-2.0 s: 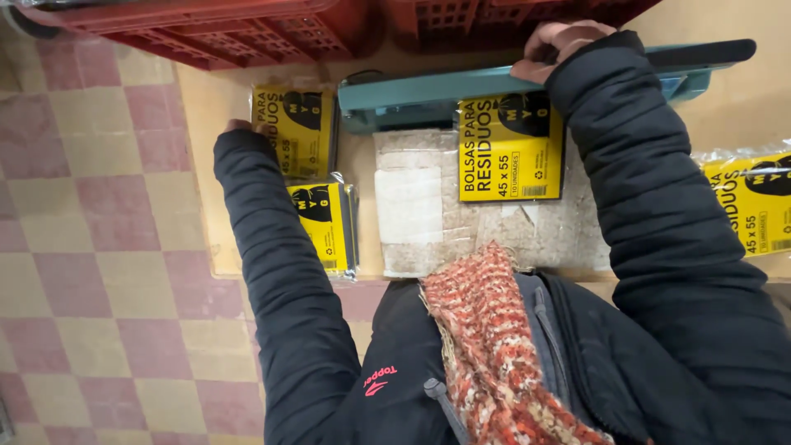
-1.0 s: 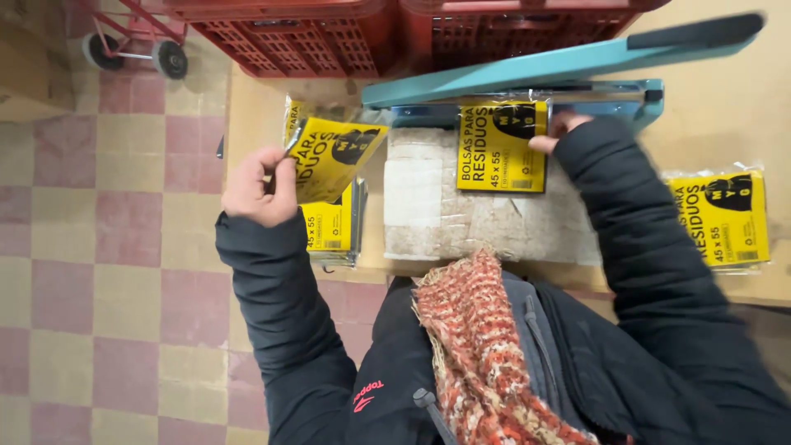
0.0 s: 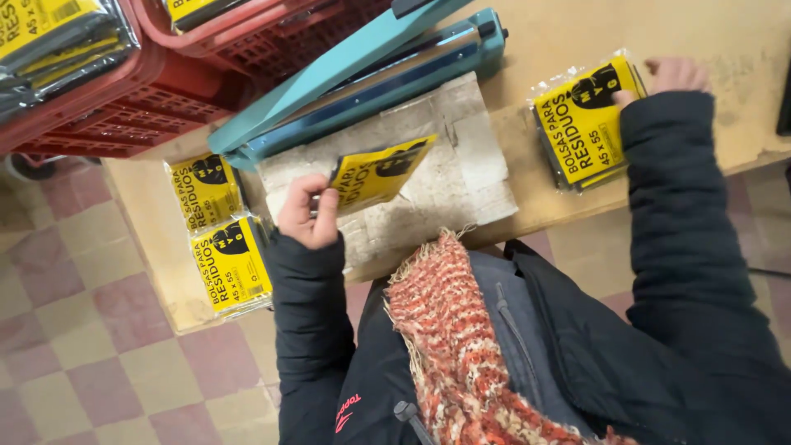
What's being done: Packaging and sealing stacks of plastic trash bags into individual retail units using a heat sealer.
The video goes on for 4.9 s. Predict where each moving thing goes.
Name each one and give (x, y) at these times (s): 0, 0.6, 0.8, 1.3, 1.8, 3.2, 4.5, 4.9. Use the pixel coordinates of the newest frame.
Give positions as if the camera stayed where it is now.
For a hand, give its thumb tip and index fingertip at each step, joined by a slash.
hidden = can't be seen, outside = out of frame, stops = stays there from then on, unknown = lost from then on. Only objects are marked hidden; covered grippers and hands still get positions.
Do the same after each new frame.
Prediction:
teal heat sealer with hinged arm: (352, 68) (352, 68) (352, 68) (340, 115) (378, 107) (397, 92) stops
yellow trash bag packet: (591, 121) (602, 138) (602, 138) (602, 138) (602, 138) (602, 138) hidden hidden
yellow trash bag packet: (377, 173) (382, 167) (386, 164) (387, 167) (608, 162) stops
yellow trash bag packet: (205, 189) (205, 189) (205, 189) (205, 189) (205, 189) (154, 217) (416, 190) (408, 176)
left hand: (333, 194)/(328, 187) (344, 172)/(341, 178) (346, 171)/(342, 178) (350, 169)/(345, 173) (324, 169)/(321, 178) (145, 228)/(137, 228) (369, 194)/(369, 194) (360, 180)/(357, 183)
right hand: (615, 97)/(632, 80) (411, 138)/(416, 117) (412, 135)/(421, 103) (346, 98)/(356, 89) (379, 96)/(387, 80) (392, 128)/(407, 123) (450, 148)/(455, 143) (436, 139)/(451, 129)

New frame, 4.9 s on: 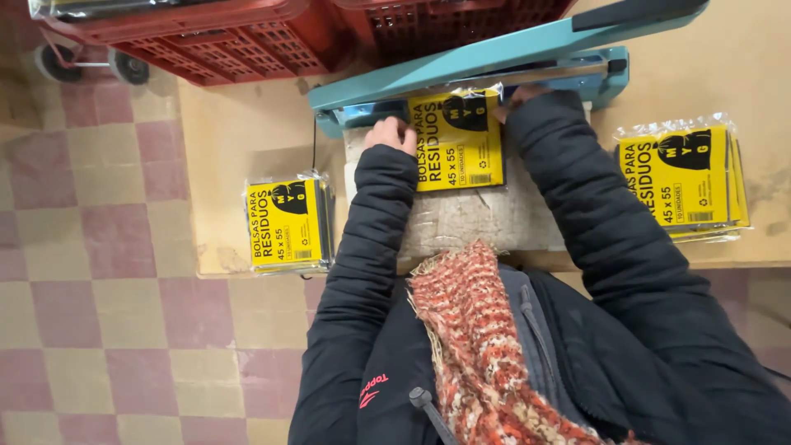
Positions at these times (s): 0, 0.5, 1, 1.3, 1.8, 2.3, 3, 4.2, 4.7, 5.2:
teal heat sealer with hinged arm: (488, 59) (479, 79) (489, 70) (488, 70) (495, 79) (482, 44) (482, 44) (497, 46) (487, 55) (481, 49)
yellow trash bag packet: (457, 140) (460, 145) (476, 138) (476, 138) (476, 138) (463, 120) (674, 121) stops
yellow trash bag packet: (283, 222) (283, 222) (283, 222) (295, 220) (303, 218) (295, 200) (463, 159) (477, 119) (476, 112) (477, 105)
left hand: (409, 128)/(403, 131) (412, 131)/(406, 132) (330, 145)/(321, 145) (259, 204)/(249, 209) (260, 194)/(257, 197) (261, 193)/(260, 189) (392, 150)/(394, 146) (427, 108)/(419, 109) (433, 104)/(425, 103) (446, 104)/(428, 93)
right hand: (495, 113)/(512, 108) (467, 70)/(479, 56) (493, 63)/(502, 50) (491, 61)/(499, 48) (503, 54)/(513, 46) (490, 112)/(509, 98) (594, 137)/(610, 111) (490, 36)/(506, 14) (492, 47)/(505, 31) (489, 38)/(502, 27)

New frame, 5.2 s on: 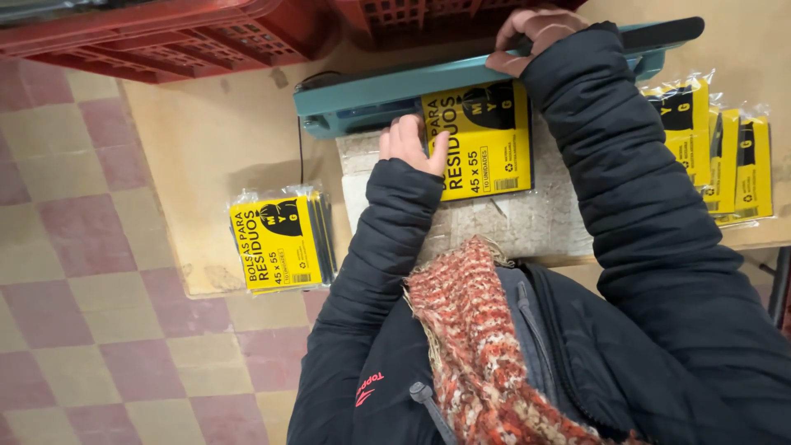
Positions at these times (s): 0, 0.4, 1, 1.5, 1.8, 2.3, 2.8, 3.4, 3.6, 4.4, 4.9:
teal heat sealer with hinged arm: (482, 74) (494, 71) (417, 37) stops
yellow trash bag packet: (478, 141) (486, 141) (488, 165) (645, 244) (708, 209) (647, 155) (587, 143) (589, 146) (607, 147) hidden hidden
stack of yellow trash bag packets: (713, 155) (713, 155) (713, 155) (713, 155) (713, 155) (713, 155) (608, 156) (580, 150) (582, 152) (647, 156) (690, 129)
left hand: (443, 136)/(422, 125) (459, 137)/(431, 122) (448, 146)/(431, 119) (607, 216)/(619, 199) (646, 229)/(634, 192) (607, 246)/(597, 229) (573, 225)/(561, 221) (593, 208)/(582, 223) (582, 212)/(572, 210) (655, 187)/(599, 161) (702, 192)/(668, 103)
right hand: (491, 60)/(505, 44) (502, 59)/(517, 42) (545, 135)/(551, 115) (685, 229)/(681, 220) (765, 155)/(755, 154) (646, 122)/(650, 93) (600, 128)/(586, 110) (612, 127)/(595, 99) (625, 126)/(606, 110) (698, 166)/(677, 148) (712, 168)/(696, 130)

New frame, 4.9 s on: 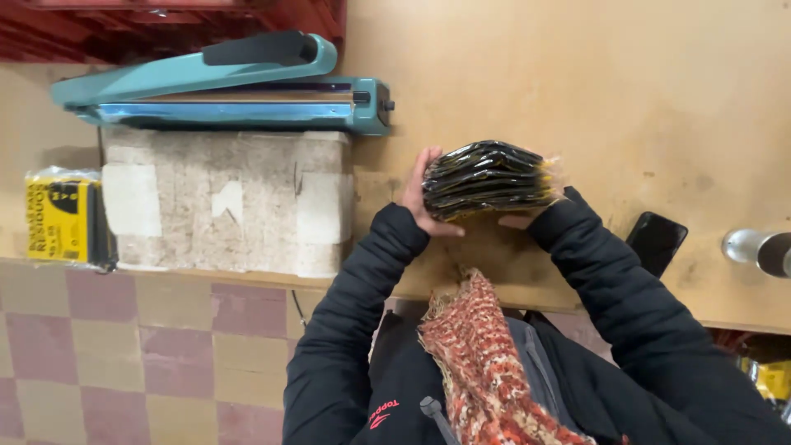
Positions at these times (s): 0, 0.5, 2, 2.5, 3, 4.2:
stack of yellow trash bag packets: (487, 180) (496, 174) (591, 294) (575, 271) (568, 273) (525, 234)
left hand: (459, 234)/(426, 152) (480, 219)/(444, 138) (525, 293)/(551, 232) (548, 285)/(564, 241) (548, 280)/(549, 225) (481, 200)/(465, 164)
right hand: (498, 217)/(488, 182) (515, 164)/(513, 140) (572, 253)/(558, 238) (559, 211)/(544, 202) (549, 217)/(531, 203) (553, 227)/(531, 191)

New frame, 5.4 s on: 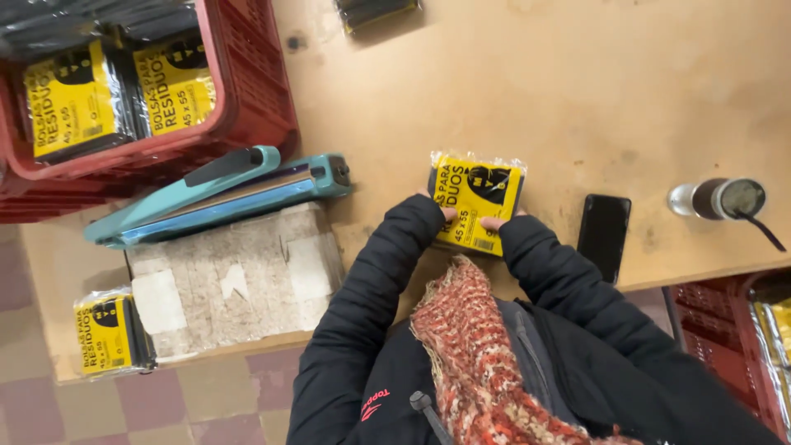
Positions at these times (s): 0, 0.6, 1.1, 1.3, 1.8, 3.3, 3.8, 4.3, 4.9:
stack of yellow trash bag packets: (476, 201) outside outside outside outside outside outside outside hidden
metal mate cup with straw: (719, 199) (719, 199) (719, 199) (719, 199) (719, 199) (683, 157) (672, 243) (629, 265) (543, 264)
left hand: (454, 214)/(450, 210) (447, 27)/outside outside outside outside (518, 210)/(528, 226) (489, 242)/(498, 255) (471, 260)/(476, 271) (428, 289)/(437, 293)
right hand: (482, 221)/(479, 211) (486, 26)/(494, 1) outside outside outside (694, 150)/(779, 95) (709, 216)/outside (649, 256)/(712, 154) (519, 268)/(541, 171)

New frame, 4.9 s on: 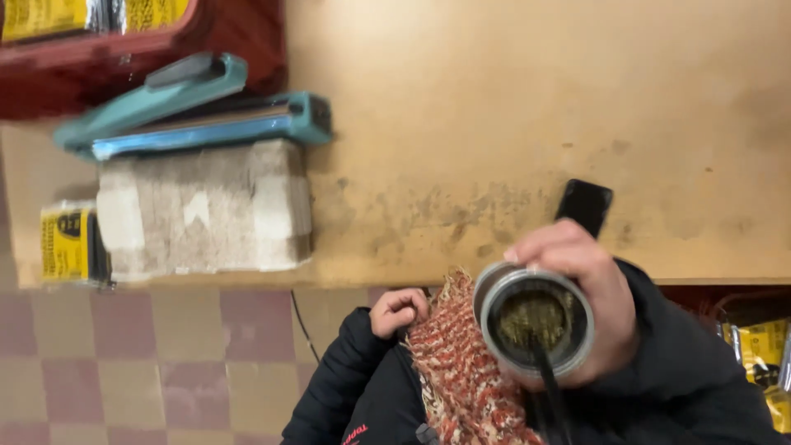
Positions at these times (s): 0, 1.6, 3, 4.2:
teal heat sealer with hinged arm: (161, 105) (161, 105) (161, 105) (263, 122)
yellow trash bag packet: (65, 244) (89, 260) (255, 148) (258, 170)
metal mate cup with straw: (533, 319) (487, 102) stops
left hand: (412, 312)/(421, 316) (78, 234)/(63, 233) (212, 131)/(209, 135) (153, 184)/(151, 189)
right hand: (498, 357)/(541, 265) (120, 235)/(107, 237) (281, 129)/(296, 112) (249, 114)/(261, 101)

